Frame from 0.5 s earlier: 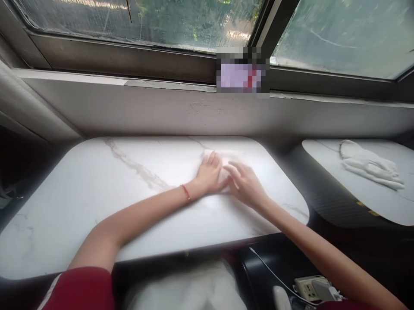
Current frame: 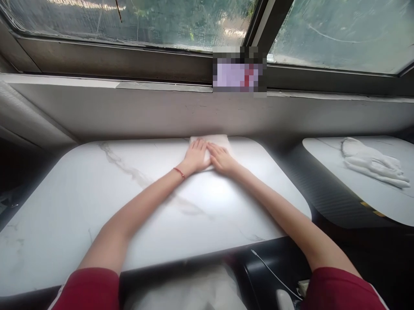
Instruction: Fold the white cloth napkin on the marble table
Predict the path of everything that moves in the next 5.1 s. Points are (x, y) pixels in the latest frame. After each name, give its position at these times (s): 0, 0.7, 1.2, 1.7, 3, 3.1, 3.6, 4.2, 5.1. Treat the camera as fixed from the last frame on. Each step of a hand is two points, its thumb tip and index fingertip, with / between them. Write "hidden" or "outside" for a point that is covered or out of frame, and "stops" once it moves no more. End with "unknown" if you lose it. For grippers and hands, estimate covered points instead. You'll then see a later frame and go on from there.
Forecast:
folded white cloth napkin: (210, 151) (209, 156) (201, 214) (162, 170) (117, 207) (108, 222) (51, 227) (92, 165) (141, 236)
left hand: (211, 158)/(206, 143) (208, 166)/(204, 150) (199, 227)/(197, 197) (160, 178)/(160, 160) (102, 202)/(111, 194) (91, 216)/(101, 200) (44, 225)/(50, 201) (85, 164)/(89, 158) (133, 233)/(137, 205)
right hand: (210, 157)/(205, 146) (207, 164)/(204, 153) (194, 231)/(192, 205) (158, 178)/(156, 164) (113, 217)/(108, 198) (99, 237)/(94, 211) (45, 252)/(41, 221) (90, 178)/(77, 162) (137, 254)/(122, 224)

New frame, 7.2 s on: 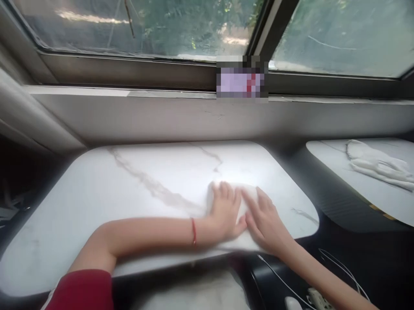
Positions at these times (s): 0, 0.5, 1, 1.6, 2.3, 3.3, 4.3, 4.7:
folded white cloth napkin: (241, 215) (244, 165) (240, 154) (268, 185) (260, 172) (209, 174) (176, 158) (174, 189)
left hand: (245, 217)/(238, 190) (247, 164)/(241, 150) (243, 151)/(236, 141) (270, 190)/(267, 176) (264, 183)/(265, 167) (209, 182)/(209, 168) (178, 161)/(176, 150) (175, 193)/(171, 176)
right hand: (248, 212)/(244, 189) (248, 162)/(244, 151) (244, 149)/(239, 141) (277, 182)/(272, 170) (268, 173)/(268, 161) (216, 171)/(214, 157) (183, 156)/(182, 145) (181, 186)/(179, 168)

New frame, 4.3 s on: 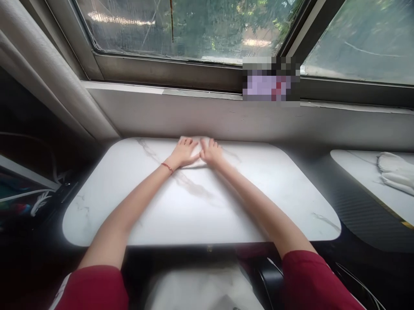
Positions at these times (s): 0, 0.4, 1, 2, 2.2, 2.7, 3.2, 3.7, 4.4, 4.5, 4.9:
folded white cloth napkin: (197, 152) (196, 179) (170, 202) (128, 157) (126, 166) (182, 188) (230, 163) (217, 208) (272, 179) (283, 189) (299, 181)
left hand: (199, 155)/(198, 144) (198, 182)/(194, 167) (173, 204)/(169, 182) (128, 162)/(128, 149) (128, 175)/(127, 160) (188, 194)/(186, 177) (234, 171)/(232, 158) (220, 222)/(219, 193) (278, 189)/(277, 170) (288, 201)/(287, 181) (304, 190)/(305, 173)
right hand: (203, 150)/(203, 140) (202, 177)/(201, 161) (176, 196)/(169, 178) (134, 157)/(134, 146) (134, 167)/(132, 155) (188, 188)/(185, 171) (236, 166)/(234, 155) (224, 212)/(219, 189) (281, 184)/(277, 172) (292, 196)/(288, 182) (307, 186)/(307, 174)

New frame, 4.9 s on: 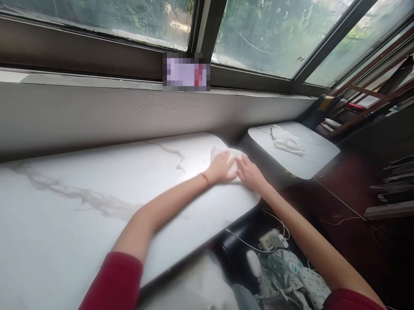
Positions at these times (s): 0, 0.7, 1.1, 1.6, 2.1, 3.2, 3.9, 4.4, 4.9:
folded white cloth napkin: (231, 165) (193, 159) (200, 211) (138, 182) (101, 174) (44, 275) (5, 226) (109, 183) (145, 202)
left hand: (235, 173)/(233, 158) (197, 170)/(193, 155) (204, 230)/(202, 201) (139, 190)/(137, 174) (95, 170)/(92, 158) (34, 277)/(33, 241) outside (108, 182)/(99, 167) (144, 200)/(137, 181)
right hand: (237, 168)/(235, 158) (200, 164)/(197, 154) (205, 216)/(200, 196) (139, 180)/(135, 165) (100, 170)/(97, 155) (44, 271)/(44, 232) outside/(3, 197) (112, 179)/(110, 163) (147, 200)/(147, 180)

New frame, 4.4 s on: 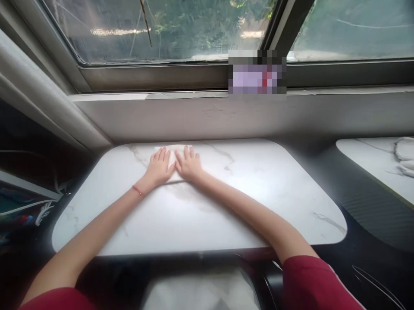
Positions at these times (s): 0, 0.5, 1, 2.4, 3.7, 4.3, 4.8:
folded white cloth napkin: (173, 164) (195, 186) (222, 152) (280, 221) (267, 156) (285, 179) (280, 186)
left hand: (173, 163)/(169, 151) (194, 183)/(192, 168) (220, 151)/(215, 142) (272, 210)/(271, 200) (268, 137)/(267, 143) (287, 176)/(284, 163) (280, 180)/(279, 169)
right hand: (176, 162)/(176, 150) (197, 184)/(199, 168) (225, 150)/(221, 140) (283, 209)/(277, 187) (268, 150)/(267, 142) (293, 176)/(287, 164) (279, 182)/(278, 165)

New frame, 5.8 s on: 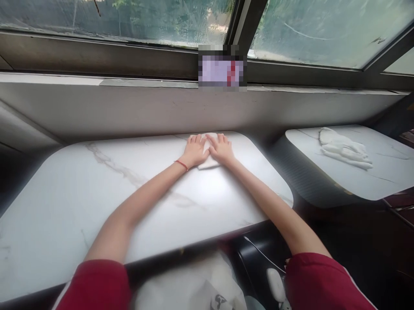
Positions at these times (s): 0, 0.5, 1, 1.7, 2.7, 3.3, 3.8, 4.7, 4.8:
folded white cloth napkin: (208, 152) (189, 200) (154, 154) (153, 153) (130, 175) (112, 163) (111, 162) (58, 240) (54, 224)
left hand: (208, 150)/(205, 139) (189, 199)/(187, 179) (152, 153)/(152, 142) (151, 153)/(149, 141) (130, 175)/(127, 160) (110, 163)/(105, 151) (106, 163)/(103, 151) (50, 234)/(57, 213) (45, 218)/(52, 202)
right hand: (210, 147)/(208, 136) (193, 194)/(186, 174) (156, 149)/(154, 138) (156, 149)/(154, 137) (134, 172)/(132, 155) (115, 158)/(111, 145) (113, 157)/(109, 144) (55, 237)/(57, 206) (52, 221)/(54, 195)

